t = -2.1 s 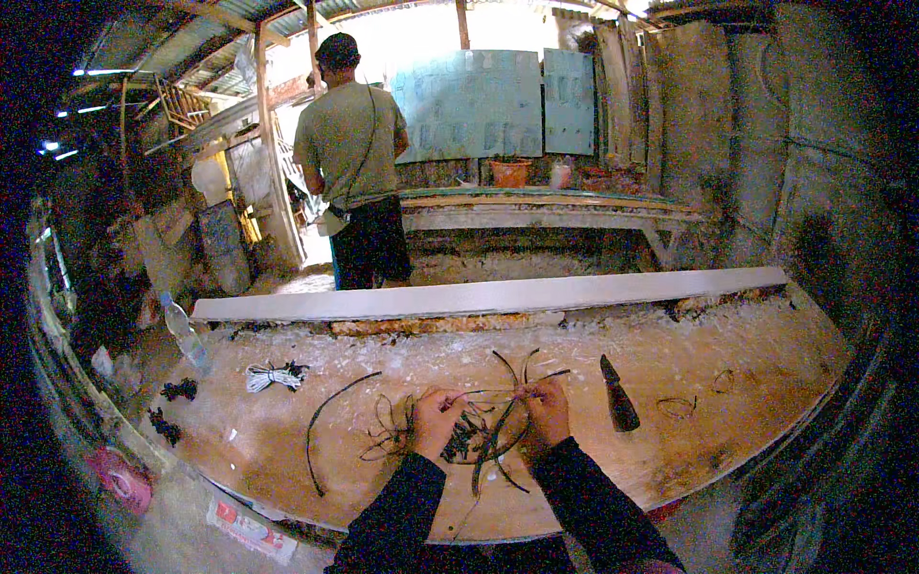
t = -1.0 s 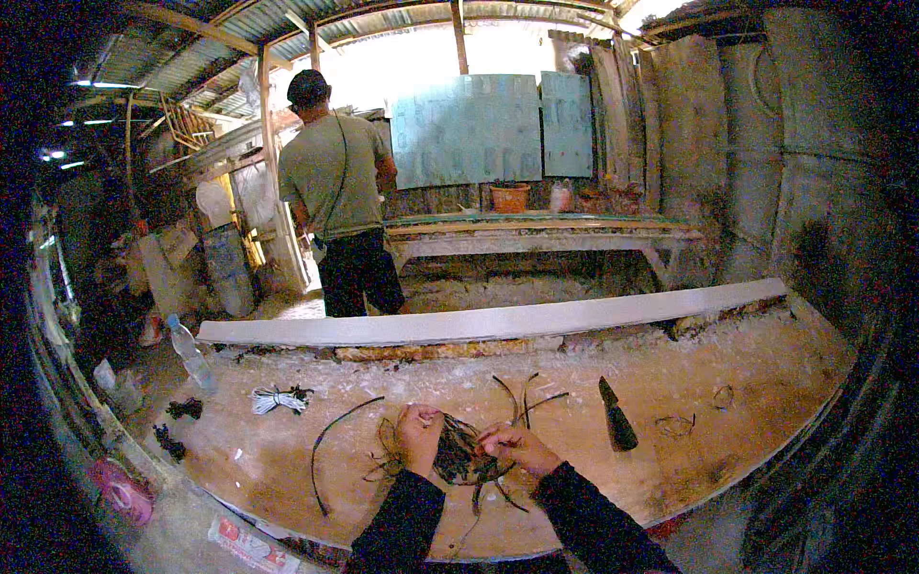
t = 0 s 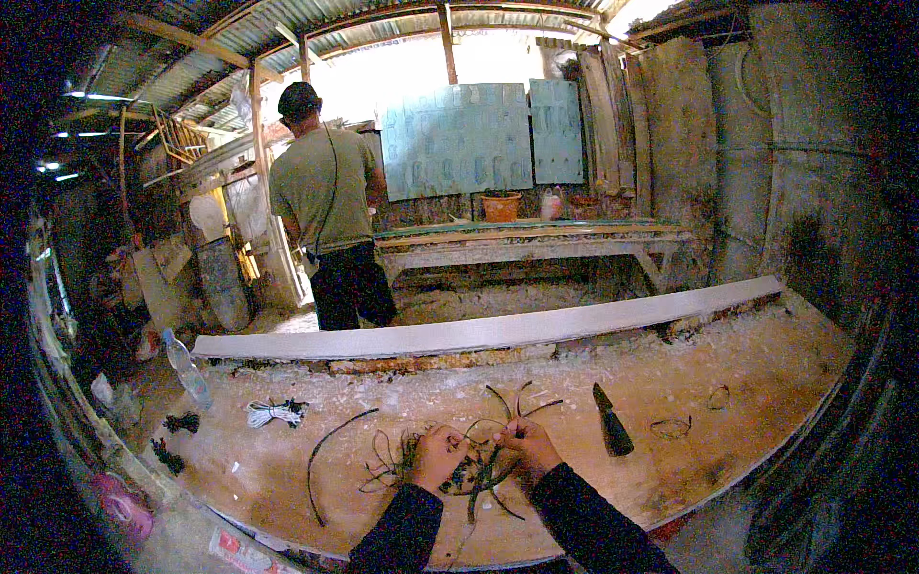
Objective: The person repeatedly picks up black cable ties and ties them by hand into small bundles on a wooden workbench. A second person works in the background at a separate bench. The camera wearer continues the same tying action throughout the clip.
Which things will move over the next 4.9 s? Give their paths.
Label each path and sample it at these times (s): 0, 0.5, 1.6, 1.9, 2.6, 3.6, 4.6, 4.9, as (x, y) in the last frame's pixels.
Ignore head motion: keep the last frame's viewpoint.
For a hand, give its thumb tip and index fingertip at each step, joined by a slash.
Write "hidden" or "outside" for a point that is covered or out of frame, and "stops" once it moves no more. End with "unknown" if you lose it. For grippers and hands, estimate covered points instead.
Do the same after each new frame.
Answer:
thin black flexible strip: (484, 435) (484, 425) (481, 424) (437, 438) (443, 440) (483, 410) (474, 427) (459, 424)
left hand: (465, 442)/(458, 440) (460, 433)/(455, 432) (453, 432)/(451, 434) (412, 416)/(411, 418) (408, 426)/(402, 423) (438, 428)/(437, 398) (425, 428)/(422, 427) (425, 422)/(420, 422)
right hand: (498, 439)/(508, 437) (506, 430)/(514, 429) (511, 425)/(515, 424) (466, 462)/(472, 464) (478, 455)/(483, 451) (504, 438)/(498, 431) (538, 410)/(545, 427) (554, 403)/(556, 417)

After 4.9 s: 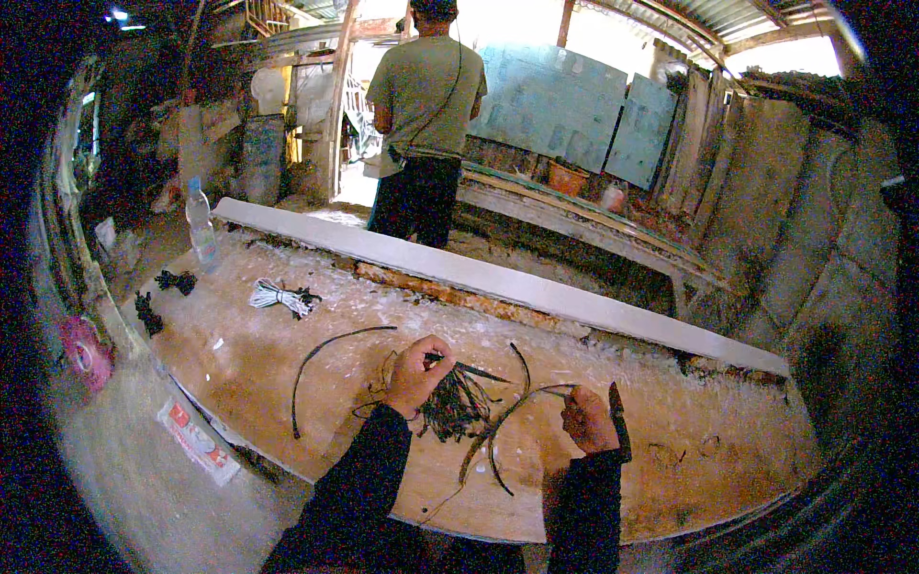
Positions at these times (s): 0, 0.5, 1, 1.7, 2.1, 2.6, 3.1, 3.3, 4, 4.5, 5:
thin black flexible strip: (485, 375) (537, 362) (541, 329) (512, 372) (517, 372) (514, 376) (501, 377) (491, 373) (482, 367) (478, 366) (468, 372)
left hand: (453, 361)/(448, 358) (450, 358)/(457, 353) (467, 370)/(465, 365) (500, 414)/(505, 398) (499, 416)/(508, 390) (503, 403)/(506, 395) (502, 403)/(498, 404) (497, 396)/(494, 397) (490, 386)/(489, 389) (496, 395)/(495, 394) (500, 399)/(504, 398)
right hand: (584, 387)/(578, 401) (626, 382)/(620, 370) (582, 388)/(582, 376) (516, 402)/(521, 401) (513, 404)/(521, 400) (509, 408)/(519, 400) (503, 412)/(513, 410) (502, 410)/(509, 406) (497, 419)/(501, 404) (513, 401)/(516, 402) (518, 401)/(515, 396)

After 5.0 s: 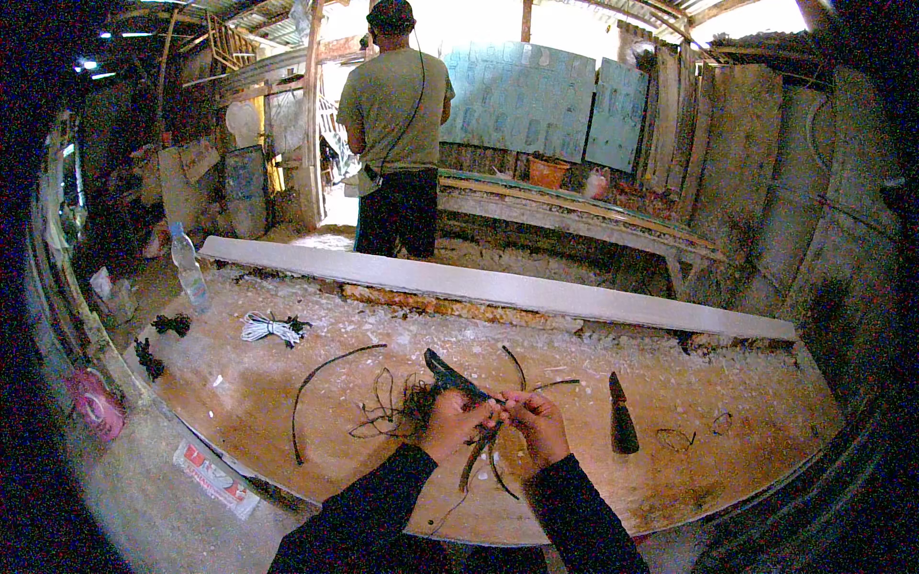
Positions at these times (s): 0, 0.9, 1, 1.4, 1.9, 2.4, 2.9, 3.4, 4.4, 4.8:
thin black flexible strip: (458, 380) (488, 370) (493, 368) (490, 372) (499, 370) (513, 375) (509, 377) (510, 382) (498, 401) (495, 408)
right hand: (512, 404)/(509, 399) (500, 412)/(499, 415) (499, 412)/(497, 415) (497, 414)/(495, 419) (500, 413)/(500, 417) (506, 408)/(507, 409) (503, 413)/(506, 407) (505, 423)/(497, 409) (505, 405)/(507, 405) (505, 406)/(504, 407)

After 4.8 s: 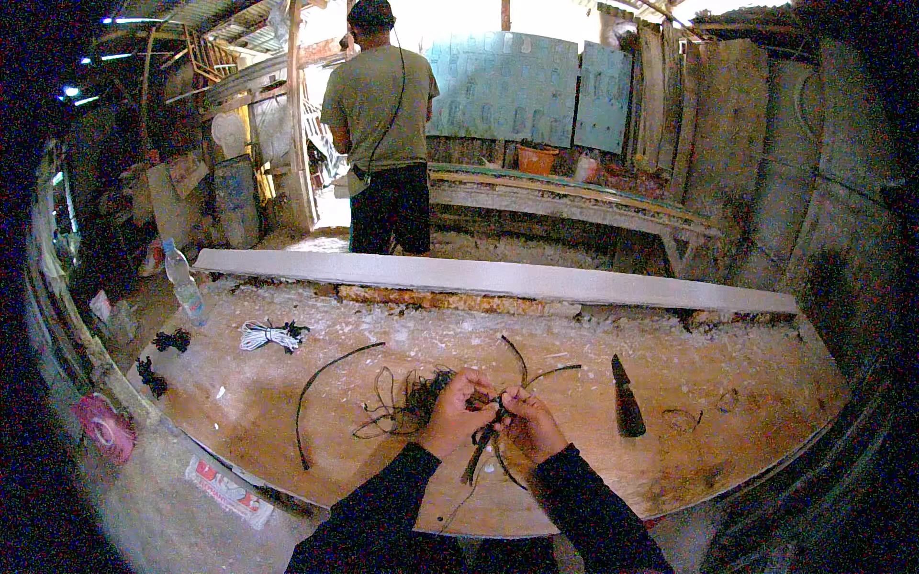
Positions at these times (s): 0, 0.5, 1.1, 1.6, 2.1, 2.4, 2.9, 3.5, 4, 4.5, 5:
thin black flexible strip: (497, 400) (498, 401) (499, 396) (496, 401) (495, 404) (495, 403) (494, 410) (491, 406) (485, 398) (506, 394) (507, 381)
left hand: (498, 406)/(490, 387) (493, 401)/(489, 391) (489, 398)/(487, 374) (490, 402)/(484, 379) (490, 395)/(488, 390) (492, 397)/(494, 388) (493, 403)/(497, 398) (485, 399)/(487, 400) (476, 385)/(475, 387) (509, 422)/(484, 360) (489, 399)/(489, 379)
right hand: (507, 397)/(506, 399) (502, 399)/(499, 397) (501, 405)/(502, 397) (499, 408)/(502, 404) (504, 398)/(501, 397) (505, 400)/(502, 395) (498, 404)/(506, 394) (490, 411)/(496, 395) (492, 410)/(503, 403) (508, 394)/(511, 386) (549, 374)/(540, 366)

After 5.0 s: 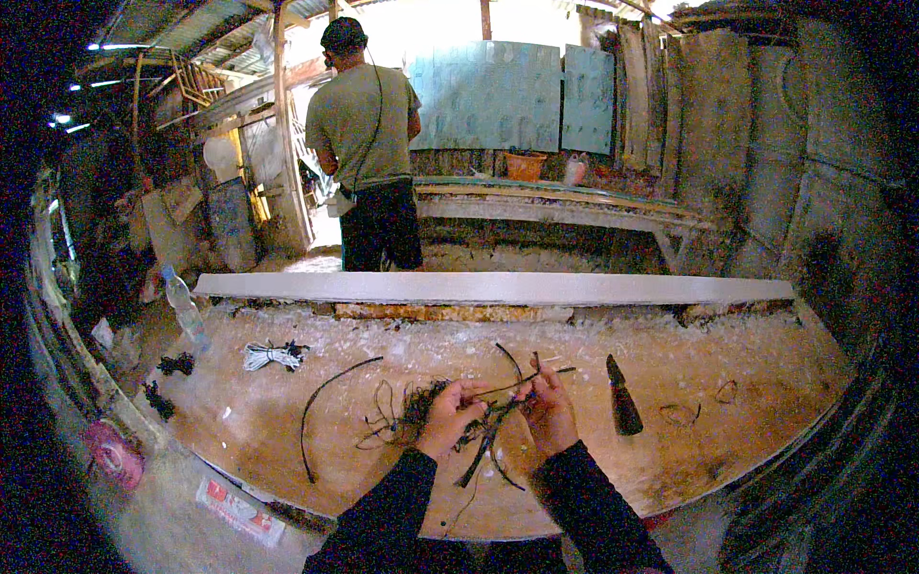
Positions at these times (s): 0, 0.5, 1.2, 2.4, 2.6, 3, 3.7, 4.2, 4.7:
thin black flexible strip: (501, 387) (489, 385) (519, 399) (519, 408) (518, 400) (467, 394) (512, 408) (484, 388) (467, 405)
left hand: (485, 406)/(484, 387) (469, 394)/(466, 379) (495, 422)/(495, 401) (505, 436)/(509, 405) (501, 427)/(502, 406) (446, 382)/(438, 377) (494, 426)/(493, 395) (452, 390)/(444, 386) (452, 387)/(451, 383)
right hand: (541, 378)/(532, 371) (524, 391)/(514, 380) (538, 383)/(542, 365) (525, 388)/(532, 388) (534, 384)/(540, 377) (496, 418)/(493, 415) (522, 391)/(529, 384) (512, 395)/(514, 392) (486, 432)/(488, 432)

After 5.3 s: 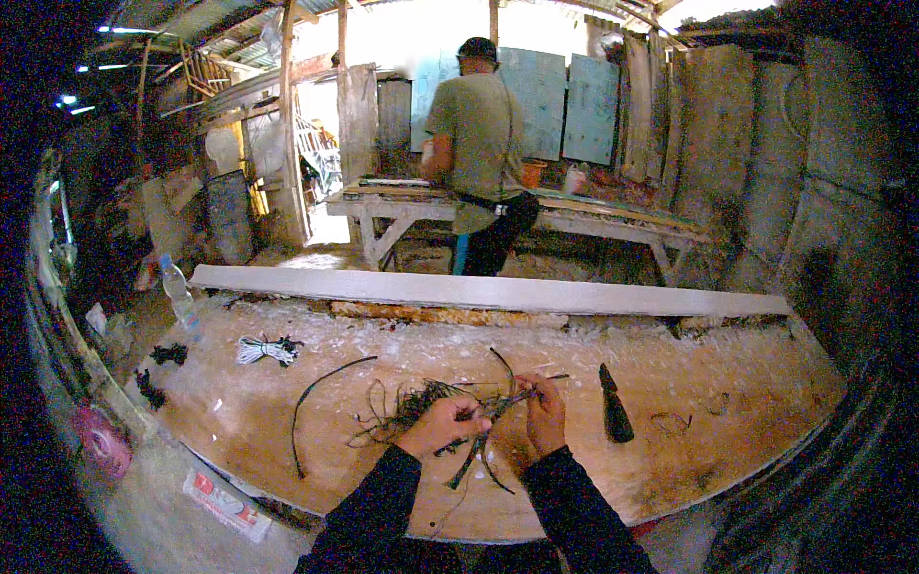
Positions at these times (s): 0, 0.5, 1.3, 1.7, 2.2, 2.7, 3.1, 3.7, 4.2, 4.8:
thin black flexible strip: (507, 403) (450, 404) (518, 414) (490, 394) (446, 404) (455, 410) (494, 408) (507, 402) (449, 404) (451, 410)
left hand: (488, 421)/(474, 423) (438, 383)/(433, 383) (504, 448)/(504, 443) (469, 397)/(459, 402) (440, 380)/(433, 382) (444, 385)/(442, 383) (484, 421)/(480, 417) (493, 424)/(484, 421) (441, 383)/(434, 383) (448, 388)/(446, 386)
right hand: (523, 391)/(522, 383) (463, 454)/(452, 444) (533, 387)/(536, 383) (519, 393)/(522, 390) (473, 437)/(459, 432) (473, 444)/(466, 438) (509, 402)/(514, 404) (524, 392)/(521, 379) (469, 442)/(459, 436) (461, 456)/(450, 444)

